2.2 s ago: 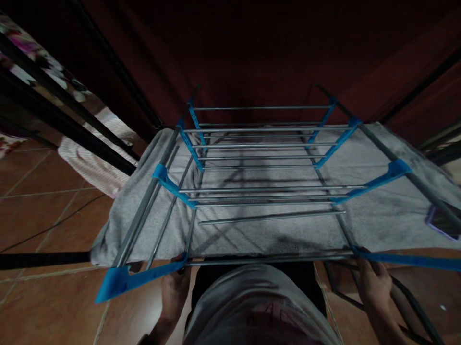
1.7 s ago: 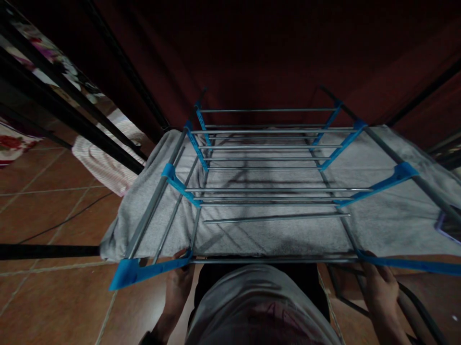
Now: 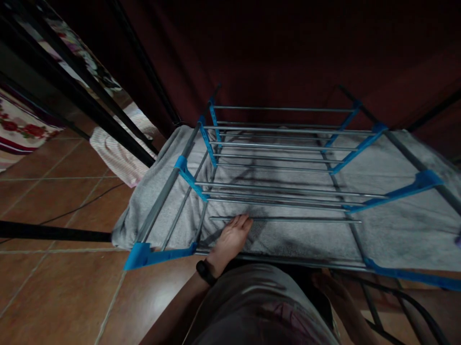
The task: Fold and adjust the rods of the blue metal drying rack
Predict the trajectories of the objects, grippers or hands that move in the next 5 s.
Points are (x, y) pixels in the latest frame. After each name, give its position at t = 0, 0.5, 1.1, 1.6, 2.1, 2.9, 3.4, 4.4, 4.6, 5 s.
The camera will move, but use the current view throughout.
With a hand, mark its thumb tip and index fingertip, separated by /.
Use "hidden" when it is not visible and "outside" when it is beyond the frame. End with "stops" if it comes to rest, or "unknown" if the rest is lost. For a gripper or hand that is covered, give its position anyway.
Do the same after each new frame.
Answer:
grey metal rod: (285, 219) (283, 219) (275, 223) (285, 224) (289, 227) (267, 210) (277, 200) (278, 196) (277, 194) (277, 189)
left hand: (244, 230)/(253, 224) (246, 224)/(257, 219) (234, 218)/(243, 216) (246, 223)/(259, 217) (262, 225)/(273, 220) (261, 216)/(279, 209) (283, 206)/(290, 196) (289, 199)/(296, 191) (290, 198)/(296, 189) (289, 193)/(296, 186)
right hand: (317, 283)/(315, 281) (309, 245)/(302, 243) (317, 234)/(315, 230) unknown

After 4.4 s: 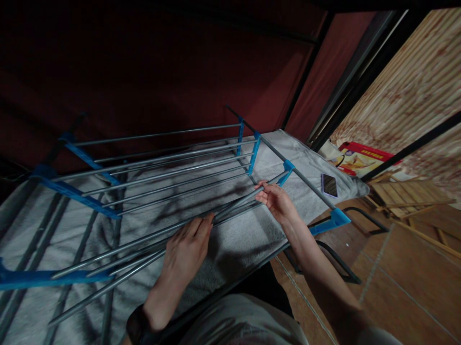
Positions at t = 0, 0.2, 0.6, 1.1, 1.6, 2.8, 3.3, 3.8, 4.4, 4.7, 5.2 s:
blue and grey metal drying rack: (196, 197) (196, 197) (196, 197) (196, 197) (197, 198) (197, 200) (190, 203) stops
grey metal rod: (205, 224) (203, 222) (201, 218) (199, 213) (198, 214) (205, 209) (206, 210) (205, 211) (209, 208) (209, 209) (202, 211)
left hand: (209, 228)/(213, 215) (209, 227)/(212, 215) (205, 222)/(211, 211) (202, 217)/(210, 206) (200, 218)/(210, 206) (204, 217)/(212, 205) (204, 218)/(212, 204) (187, 250)/(192, 227) outside/(119, 316) outside outside
right hand: (263, 185)/(261, 185) (264, 185)/(262, 184) (269, 195)/(266, 193) (300, 175)/(295, 162) (295, 171)/(289, 163) (284, 177)/(289, 161) (244, 203)/(234, 189) (234, 204)/(226, 197) (220, 212)/(211, 204) (214, 214)/(204, 207) (189, 223)/(170, 222)

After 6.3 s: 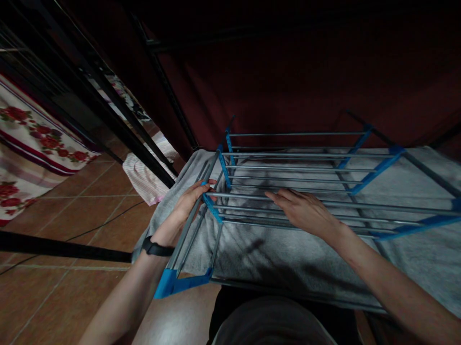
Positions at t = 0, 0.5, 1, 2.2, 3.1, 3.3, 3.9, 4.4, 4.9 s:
grey metal rod: (304, 202) (304, 203) (304, 203) (305, 204) (305, 203) (305, 203) (309, 201) (312, 203) (305, 185)
left hand: (210, 186)/(214, 182) (209, 185)/(214, 182) (209, 186)/(213, 183) (206, 178)/(216, 182) (209, 179)/(218, 187) (211, 179)/(219, 187) (213, 181)/(219, 185) (215, 182)/(218, 182) (218, 180)/(220, 181)
right hand: (288, 204)/(266, 194) (287, 204)/(266, 195) (287, 205)/(266, 196) (284, 204)/(266, 196) (288, 205)/(267, 196) (288, 205)/(267, 197) (284, 205)/(268, 196) (350, 210)/(343, 189) outside

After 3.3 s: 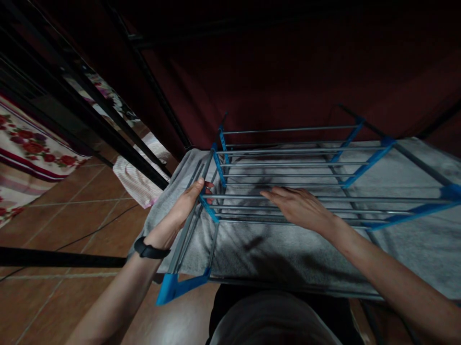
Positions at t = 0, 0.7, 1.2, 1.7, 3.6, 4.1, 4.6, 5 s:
grey metal rod: (300, 198) (304, 198) (307, 198) (296, 178) stops
left hand: (203, 180)/(212, 187) (204, 181)/(212, 185) (207, 182)/(211, 182) (210, 180)/(212, 180) (211, 161)/(217, 167) (189, 213)/(191, 211) (178, 225)/(179, 219) (188, 222)/(189, 216)
right hand: (282, 201)/(261, 194) (278, 202)/(262, 194) (341, 204)/(334, 184) (455, 204)/(453, 211) (422, 179)/(428, 180) unknown

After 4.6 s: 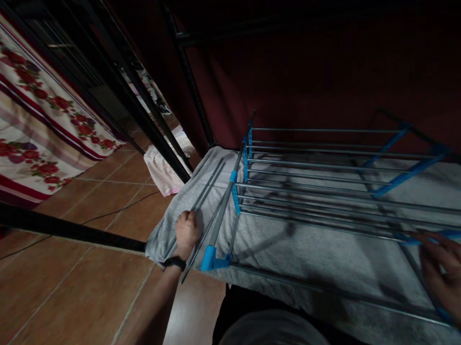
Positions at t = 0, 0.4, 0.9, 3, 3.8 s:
grey metal rod: (200, 206) (200, 206) (199, 207) (334, 300) (358, 305)
left hand: (195, 220)/(196, 214) (205, 219)/(206, 212) (198, 217)/(198, 210) unknown
right hand: (410, 258)/(407, 234) (373, 268)/(362, 249) (353, 273)/(340, 256) (395, 291)/(384, 280) outside/(435, 306)

